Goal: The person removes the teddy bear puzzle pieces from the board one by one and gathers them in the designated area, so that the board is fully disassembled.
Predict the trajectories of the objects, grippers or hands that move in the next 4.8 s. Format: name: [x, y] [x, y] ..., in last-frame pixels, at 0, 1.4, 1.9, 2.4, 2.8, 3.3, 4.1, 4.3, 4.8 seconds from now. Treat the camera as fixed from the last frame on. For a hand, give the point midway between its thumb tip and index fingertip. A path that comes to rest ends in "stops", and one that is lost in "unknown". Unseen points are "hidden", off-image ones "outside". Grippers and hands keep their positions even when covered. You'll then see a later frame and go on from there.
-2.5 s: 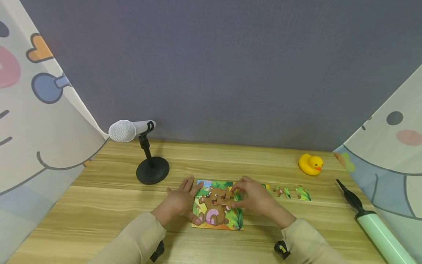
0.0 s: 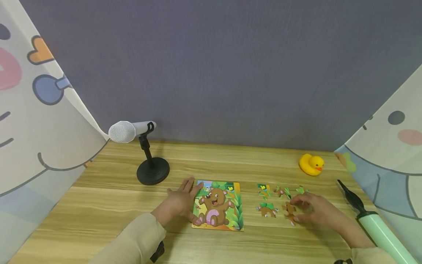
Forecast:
pink belly and foot puzzle piece: [218, 219] [218, 219] [218, 219] [218, 219] [218, 217] [222, 212] [224, 208] [227, 207] [240, 204]
right hand: [296, 217] [239, 209] [223, 218] [220, 225] [221, 225] [226, 216] [226, 215] [229, 213] [243, 208]

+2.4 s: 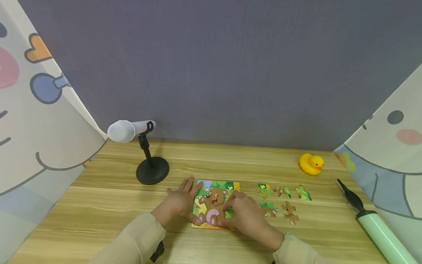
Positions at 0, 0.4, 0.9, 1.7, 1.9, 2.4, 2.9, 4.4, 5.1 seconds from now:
pink belly and foot puzzle piece: [218, 219] [218, 216] [222, 212] [224, 208] [227, 206] [240, 203] [261, 203] [310, 213] [311, 214]
right hand: [220, 225] [221, 225] [226, 216] [226, 215] [229, 212] [243, 208] [264, 208] [320, 221] [319, 219]

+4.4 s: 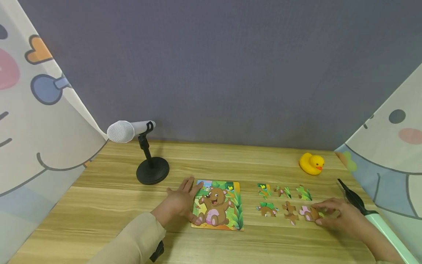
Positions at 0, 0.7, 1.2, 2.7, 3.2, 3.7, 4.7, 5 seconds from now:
blue and green corner puzzle piece: [205, 190] [205, 190] [205, 190] [205, 190] [205, 190] [205, 189] [207, 192] [211, 196]
right hand: [321, 221] [320, 219] [301, 208] [222, 198] [208, 201] [208, 199] [210, 202] [214, 202]

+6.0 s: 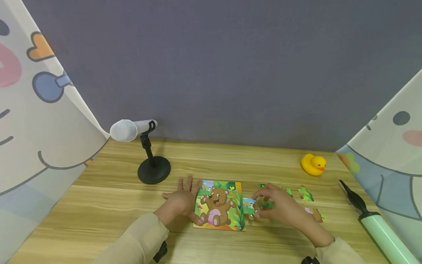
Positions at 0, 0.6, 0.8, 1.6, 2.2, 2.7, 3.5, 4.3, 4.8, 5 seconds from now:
blue and green corner puzzle piece: [250, 207] [268, 223] [271, 227] [273, 231] stops
right hand: [254, 213] [274, 229] [277, 234] [279, 239] [267, 225] [242, 212] [211, 210] [209, 209] stops

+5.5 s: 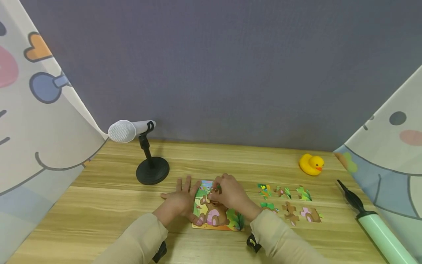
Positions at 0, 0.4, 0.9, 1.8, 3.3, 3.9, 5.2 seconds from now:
bear paw edge puzzle piece: [211, 197] [217, 195] [218, 197] [234, 198] [291, 220] [299, 234] [301, 236]
right hand: [210, 199] [216, 204] [217, 204] [235, 204] [295, 227] [308, 243] [275, 222]

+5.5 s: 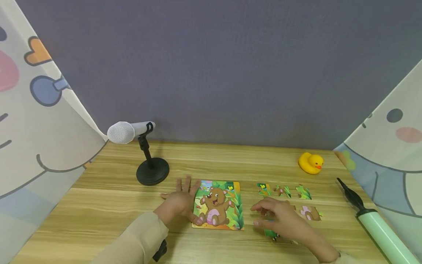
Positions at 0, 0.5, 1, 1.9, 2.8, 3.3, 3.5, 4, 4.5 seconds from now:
yellow corner puzzle piece with bear foot: [202, 216] [202, 216] [202, 216] [204, 213] [213, 210] [213, 210] [213, 210] [213, 210] [220, 207]
right hand: [253, 222] [223, 225] [207, 220] [209, 223] [220, 220] [221, 219] [220, 219] [219, 219] [224, 215]

